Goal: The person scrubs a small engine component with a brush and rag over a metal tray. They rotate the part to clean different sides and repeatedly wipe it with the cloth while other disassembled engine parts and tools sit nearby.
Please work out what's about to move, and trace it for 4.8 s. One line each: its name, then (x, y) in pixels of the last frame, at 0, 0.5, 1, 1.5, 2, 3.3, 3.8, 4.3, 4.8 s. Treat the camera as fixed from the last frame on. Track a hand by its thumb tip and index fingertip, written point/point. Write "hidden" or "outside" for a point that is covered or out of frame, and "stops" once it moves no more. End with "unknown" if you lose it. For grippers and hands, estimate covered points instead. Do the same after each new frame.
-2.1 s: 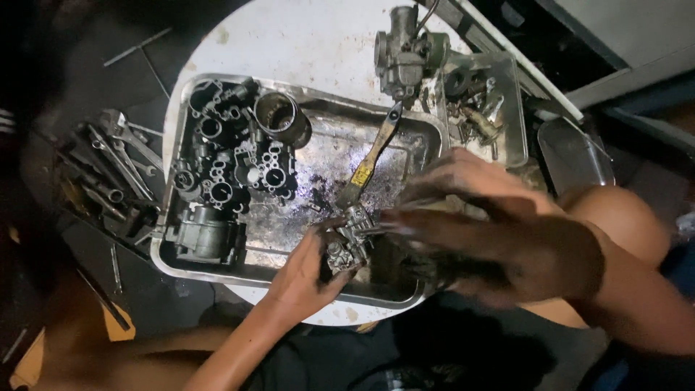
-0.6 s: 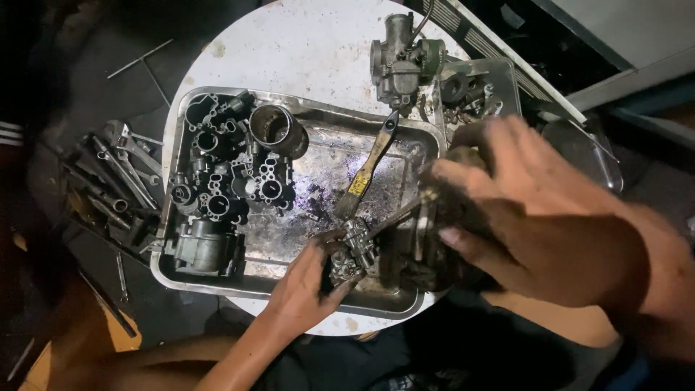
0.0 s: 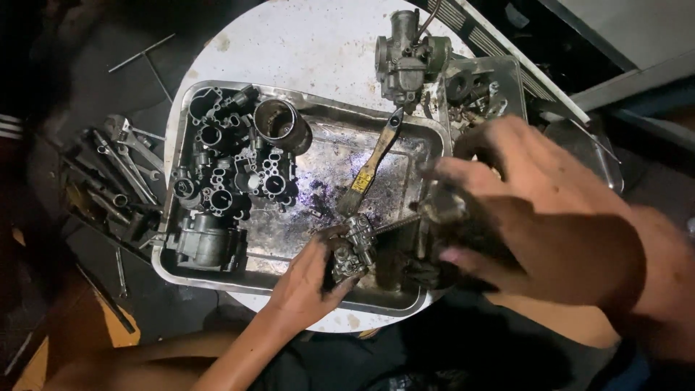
long-shaft screwdriver: (418, 216) (420, 217) (417, 221) (414, 232) (415, 224) (417, 219) (419, 214) (421, 219) (418, 234)
left hand: (357, 275)/(323, 241) (351, 277)/(321, 240) (355, 278)/(340, 237) (352, 281)/(326, 238) stops
right hand: (443, 253)/(437, 167) (444, 244)/(442, 153) (428, 233)/(463, 194) (447, 257)/(433, 197) (446, 238)/(468, 213) (455, 242)/(427, 169) (453, 254)/(454, 174) (444, 225)/(487, 210) (446, 263)/(444, 241)

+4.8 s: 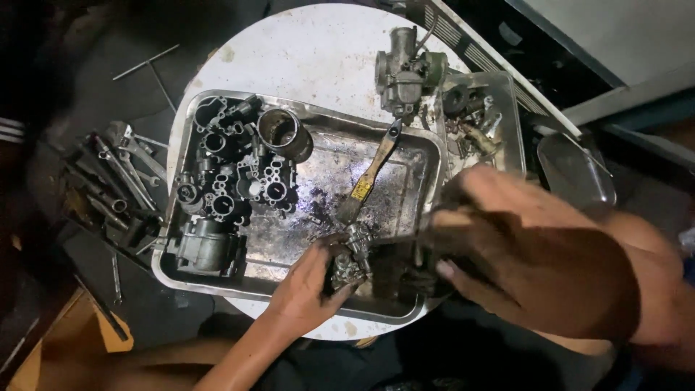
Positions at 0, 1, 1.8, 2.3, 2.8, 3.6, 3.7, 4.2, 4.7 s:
long-shaft screwdriver: (416, 238) (402, 239) (410, 220) (404, 230) (414, 236) (416, 219) (412, 228) stops
left hand: (349, 288)/(322, 246) (347, 288)/(328, 243) (349, 285)/(332, 245) (352, 286)/(340, 246) (349, 284)/(339, 250) (346, 290)/(322, 244) (350, 286)/(341, 249) (350, 288)/(330, 244) (350, 287)/(332, 242)
right hand: (443, 266)/(441, 246) (426, 251)/(400, 227) (408, 205)/(457, 212) (436, 248)/(394, 194) (419, 251)/(469, 219) (443, 255)/(443, 166) (449, 250)/(426, 196) (418, 235)/(480, 206) (446, 273)/(420, 191)

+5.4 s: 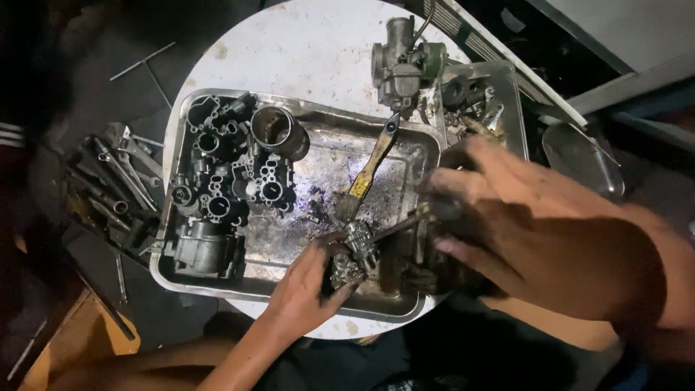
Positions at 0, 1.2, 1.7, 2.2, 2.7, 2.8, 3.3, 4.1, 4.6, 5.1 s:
small grey metal carburetor: (354, 256) (353, 254) (353, 253) (352, 254) (344, 258) (336, 257) (278, 245) (253, 250) (239, 245) (197, 258)
long-shaft screwdriver: (418, 218) (423, 232) (416, 220) (416, 223) (401, 142) (392, 150) (380, 149) (347, 156) (333, 76) (367, 105)
left hand: (346, 286)/(321, 244) (348, 286)/(319, 248) (351, 286)/(331, 247) (349, 288)/(324, 244) (350, 285)/(338, 246) (344, 286)/(328, 252) (289, 275)/(260, 241) (213, 247)/(235, 224) (194, 250)/(217, 217) (215, 301)/(134, 246)
right hand: (445, 242)/(438, 169) (473, 265)/(447, 186) (460, 240)/(452, 177) (420, 224)/(464, 207) (423, 159)/(418, 132) (412, 165)/(403, 125) (400, 172)/(394, 130) (383, 157)/(372, 149) (376, 73)/(378, 32) (396, 83)/(395, 51)

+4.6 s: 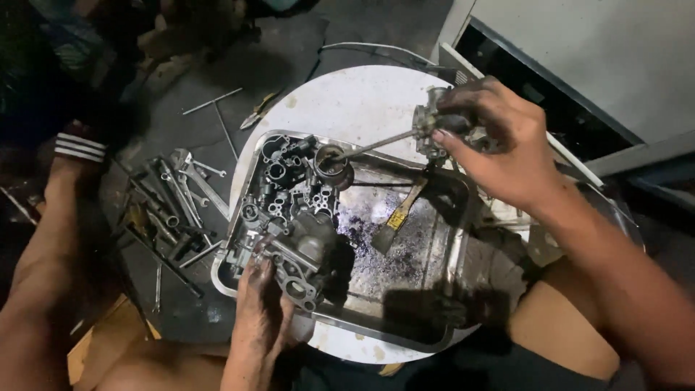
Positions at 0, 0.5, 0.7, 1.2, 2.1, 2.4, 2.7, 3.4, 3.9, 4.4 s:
small grey metal carburetor: (301, 258) (278, 262) (295, 253) (316, 255) (310, 267) (312, 266) (313, 264) (329, 260) (350, 269) (354, 267)
long-shaft screwdriver: (404, 136) (415, 156) (411, 163) (395, 176) (398, 208) stops
paintbrush with yellow label: (404, 209) (404, 209) (404, 209) (404, 209) (352, 134) (344, 153) (334, 156) (363, 143) (402, 219) (411, 213)
left hand: (270, 257)/(282, 235) (287, 299)/(237, 246) (306, 290)/(270, 234) (272, 238)/(317, 216) (325, 282)/(313, 264) (325, 280)/(304, 251) (326, 279)/(306, 251) (340, 272)/(324, 258) (350, 277)/(337, 248) (355, 271)/(349, 244)
right hand: (435, 136)/(439, 109) (440, 142)/(441, 118) (429, 154)/(432, 140) (439, 194)/(411, 191) (369, 126)/(377, 121) (343, 157)/(345, 137) (335, 169)/(335, 155) (364, 143)/(370, 135) (434, 218)/(434, 201) (442, 211)/(444, 203)

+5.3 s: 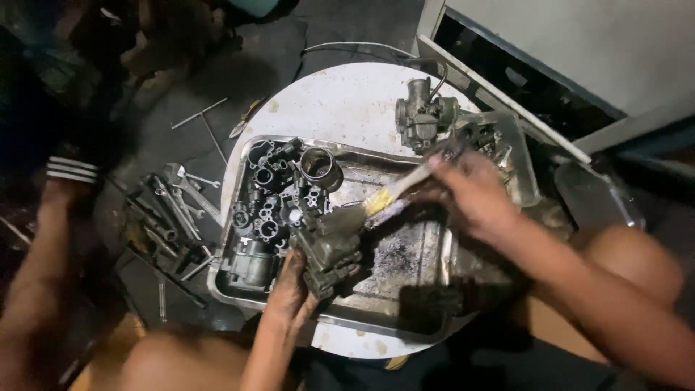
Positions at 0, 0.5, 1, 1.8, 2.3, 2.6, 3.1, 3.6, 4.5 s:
small grey metal carburetor: (327, 255) (326, 232) (326, 224) (352, 241) (357, 234) (359, 234) (360, 237) (359, 233) (358, 227)
paintbrush with yellow label: (394, 191) (392, 208) (401, 224) (415, 194) (424, 228) (424, 231) (431, 223) (397, 271) (451, 199)
left hand: (301, 252)/(326, 228) (320, 241)/(322, 223) (322, 215)/(324, 213) (350, 253)/(347, 237) (359, 255)/(359, 238) (364, 251)/(352, 228) (336, 234)/(334, 234) (330, 230)/(346, 232) (332, 228)/(347, 225)
right hand: (430, 161)/(432, 174) (432, 202)/(435, 191) (416, 230)/(420, 215) (451, 182)/(458, 166) (464, 235)/(509, 226) (436, 245)/(440, 237) (462, 222)/(467, 212) (421, 302)/(416, 271) (498, 186)/(504, 179)

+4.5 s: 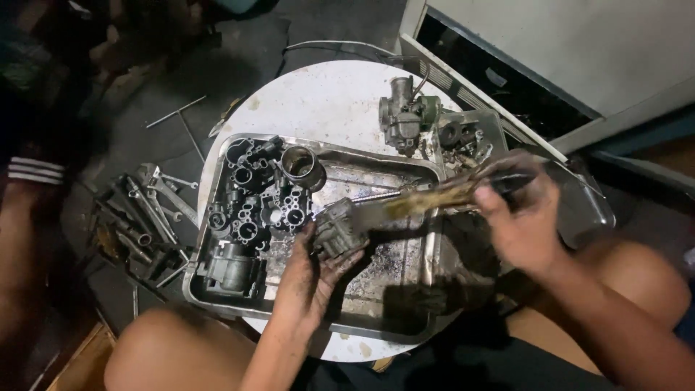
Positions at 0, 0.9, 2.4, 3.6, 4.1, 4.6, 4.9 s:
small grey metal carburetor: (339, 229) (337, 244) (352, 272) (361, 264) (366, 272) stops
paintbrush with yellow label: (432, 200) (411, 205) (408, 203) (411, 216) (417, 215) (400, 215) (391, 214)
left hand: (313, 231)/(328, 228) (297, 235)/(334, 229) (350, 289)/(351, 278) (362, 296)/(352, 264) (354, 282)/(366, 267) (383, 306)/(354, 260) (376, 301)/(351, 269)
right hand: (479, 186)/(484, 179) (453, 179)/(448, 177) (451, 169)/(444, 169) (436, 197)/(441, 184) (445, 191)/(450, 189) (420, 194)/(422, 192) (407, 197)/(409, 194)

